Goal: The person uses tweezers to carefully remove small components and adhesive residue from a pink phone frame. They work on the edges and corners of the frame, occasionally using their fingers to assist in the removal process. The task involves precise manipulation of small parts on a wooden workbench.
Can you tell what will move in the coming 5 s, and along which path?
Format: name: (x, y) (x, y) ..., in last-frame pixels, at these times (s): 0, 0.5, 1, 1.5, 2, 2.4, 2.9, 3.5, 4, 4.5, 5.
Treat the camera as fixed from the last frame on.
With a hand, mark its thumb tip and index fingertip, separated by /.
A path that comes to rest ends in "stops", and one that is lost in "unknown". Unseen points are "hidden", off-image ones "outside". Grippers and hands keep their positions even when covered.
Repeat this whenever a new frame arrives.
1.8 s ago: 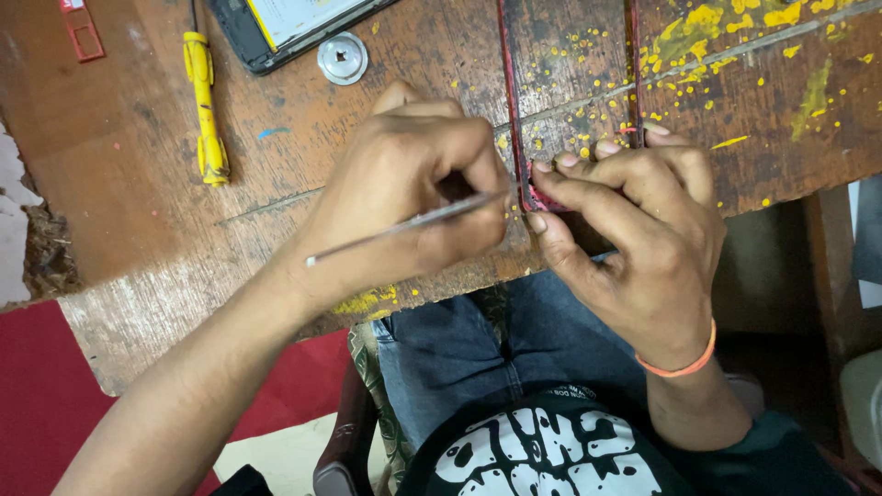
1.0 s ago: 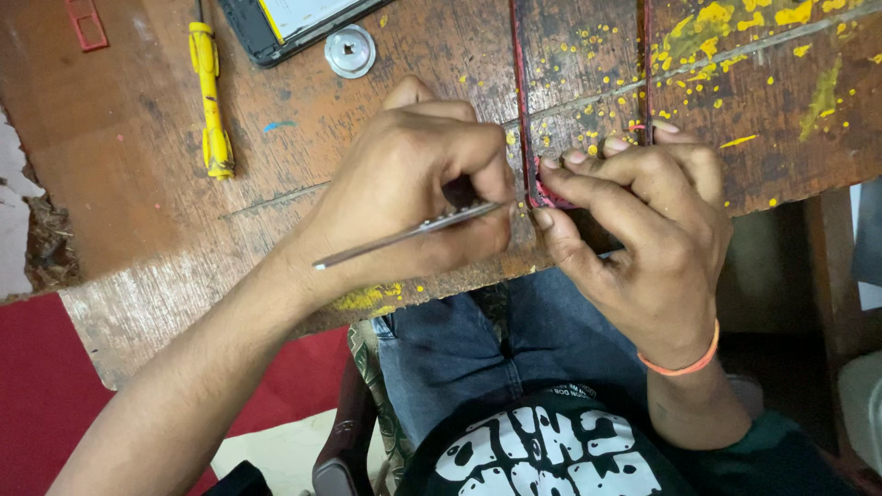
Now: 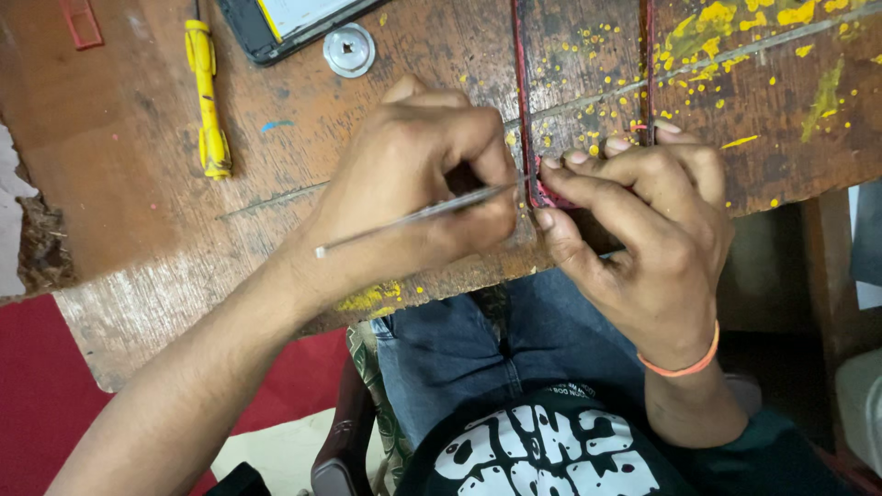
metal tweezers: (425, 215) (424, 228) (426, 219) (423, 212) (426, 202) (423, 203) (429, 194) (426, 197) (420, 199) (437, 189) (431, 206)
left hand: (506, 207)/(478, 191) (500, 237)/(478, 214) (505, 213)/(482, 199) (500, 206)/(476, 189) (506, 198)/(480, 175) (504, 186)/(477, 178) (511, 171)/(479, 160) (507, 169)/(478, 157) (507, 183)/(484, 169) (501, 141)/(483, 129) (514, 213)/(481, 190)

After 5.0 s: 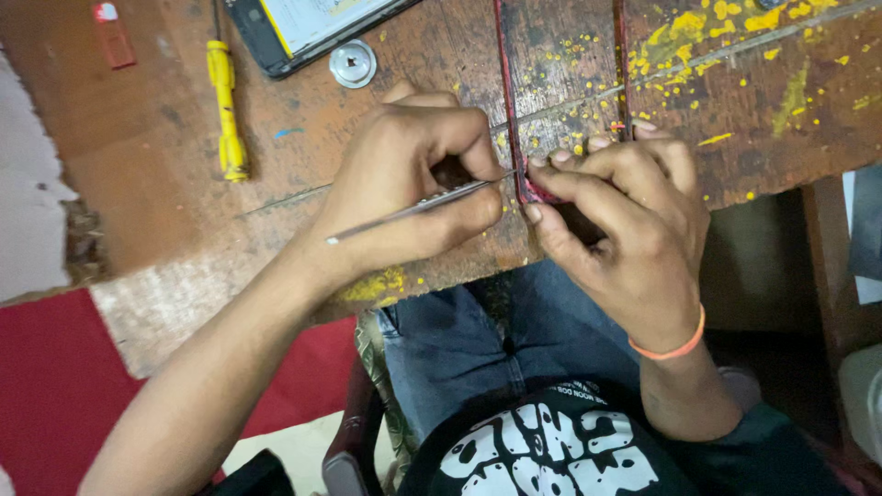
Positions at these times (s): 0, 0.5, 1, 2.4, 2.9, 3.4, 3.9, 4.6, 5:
metal tweezers: (422, 207) (434, 202) (473, 261) (462, 255) stops
pink phone frame: (564, 76) (576, 73) (582, 68) (575, 86) stops
left hand: (497, 212)/(468, 191) (505, 198)/(480, 185) (523, 223)/(503, 217) (517, 212)/(496, 205) (514, 216)/(496, 205) (515, 212)/(497, 205) (515, 218)/(494, 209) (513, 217)/(492, 210) (515, 221)/(490, 216)

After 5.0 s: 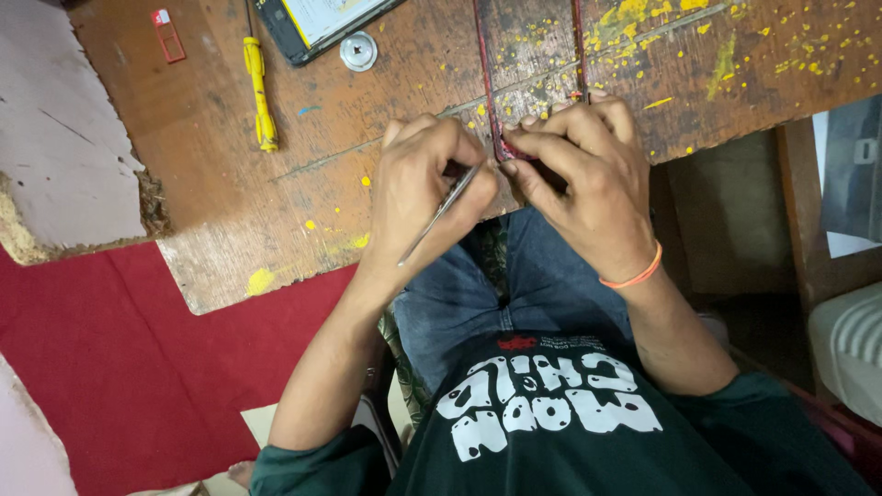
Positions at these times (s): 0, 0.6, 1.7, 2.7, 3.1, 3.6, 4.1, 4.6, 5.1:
metal tweezers: (444, 209) (440, 197) (432, 137) (422, 57) (415, 74) (418, 72) (441, 114) (431, 116) (437, 128)
pink phone frame: (532, 56) (528, 56) (540, 61) (552, 58) (558, 53) (555, 53) (551, 56) (543, 65) (547, 58)
left hand: (487, 175)/(466, 171) (489, 161)/(471, 158) (473, 102)/(463, 103) (476, 20)/(458, 32) (464, 38)/(450, 47) (472, 35)/(455, 48) (483, 68)/(463, 71) (475, 74)/(457, 69) (480, 95)/(455, 81)
right hand: (511, 164)/(516, 136) (511, 162)/(516, 136) (509, 171)/(517, 147) (519, 176)/(525, 155) (524, 178)/(529, 151) (527, 176)/(530, 152) (525, 182)/(527, 150) (526, 187)/(528, 161) (527, 184)/(533, 162)

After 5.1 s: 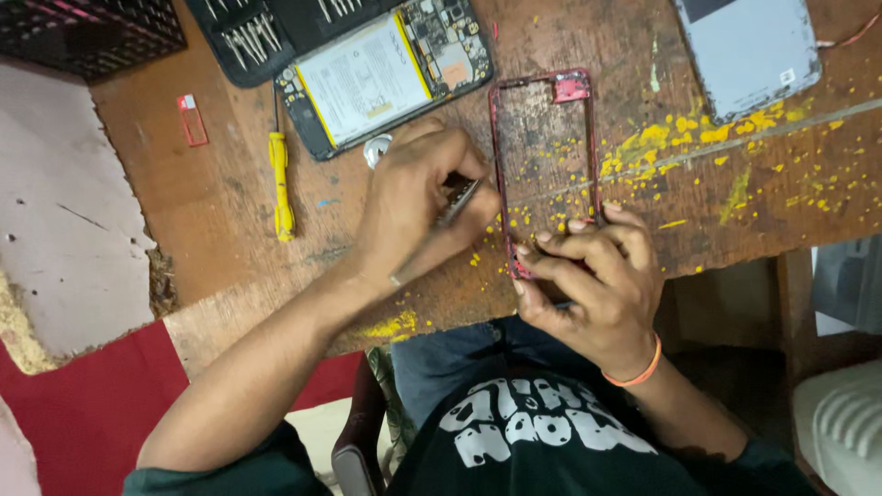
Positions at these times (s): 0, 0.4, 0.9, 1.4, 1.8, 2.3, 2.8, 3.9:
metal tweezers: (441, 226) (442, 242) (394, 227) stops
pink phone frame: (546, 171) (552, 176) (561, 190) (555, 187) (557, 183) (555, 181) (553, 180) (554, 187)
pink toothbrush: hidden hidden hidden hidden hidden (437, 307) (421, 257) (425, 220)
left hand: (483, 202)/(462, 190) (487, 198)/(478, 185) (275, 198)/(257, 139) outside (277, 316)/(221, 241) (497, 313)/(508, 284) (497, 287)/(507, 246) (482, 216)/(483, 195)
right hand: (522, 279)/(529, 261) (527, 272)/(532, 256) (533, 278)/(540, 263) (532, 277)/(537, 263) (531, 277)/(542, 265) (545, 279)/(544, 256) (545, 286)/(549, 269) (546, 284)/(552, 269)

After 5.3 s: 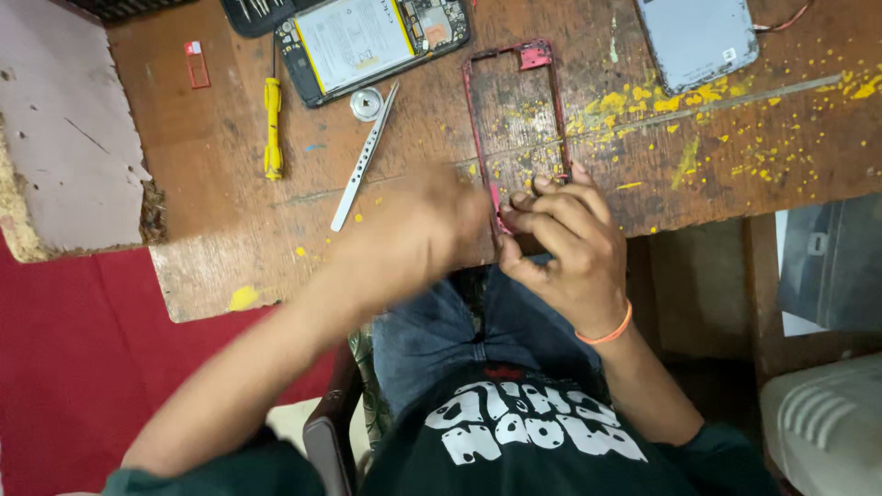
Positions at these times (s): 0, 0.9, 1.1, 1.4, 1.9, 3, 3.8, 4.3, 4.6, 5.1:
metal tweezers: (365, 157) (365, 157) (365, 157) (365, 157) (365, 157) (431, 116) (379, 131) (382, 136) (380, 137) (381, 128)
pink phone frame: (518, 135) (522, 150) (524, 155) (529, 144) (522, 139) (519, 131) stops
pink toothbrush: (413, 223) (172, 116) hidden hidden hidden hidden hidden hidden hidden hidden
left hand: (466, 235)/(466, 219) (232, 168)/(195, 126) unknown
right hand: (507, 238)/(512, 222) (509, 242)/(514, 225) (509, 246)/(515, 228) (508, 240)/(514, 222) (507, 241)/(519, 216) (497, 117)/(475, 52) (492, 89)/(473, 66) (503, 89)/(475, 72) (504, 92)/(476, 75) (496, 88)/(477, 72)

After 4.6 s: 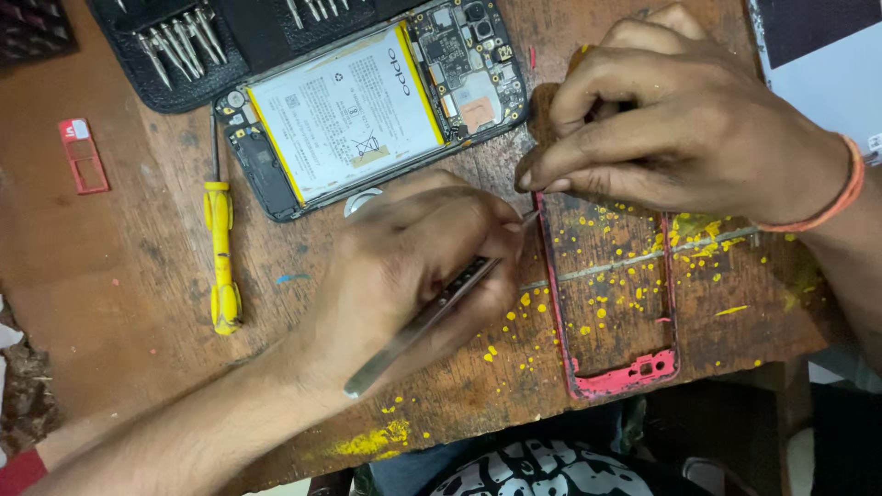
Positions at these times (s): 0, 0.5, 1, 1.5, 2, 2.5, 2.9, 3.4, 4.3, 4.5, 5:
left hand: (511, 260)/(497, 253) (518, 257)/(505, 240) (512, 264)/(502, 256) (515, 268)/(510, 255) (520, 281)/(536, 252) (526, 263)/(536, 229) (524, 266)/(536, 235) (521, 278)/(536, 246) (520, 268)/(532, 234) (521, 274)/(533, 245) (524, 272)/(527, 249)

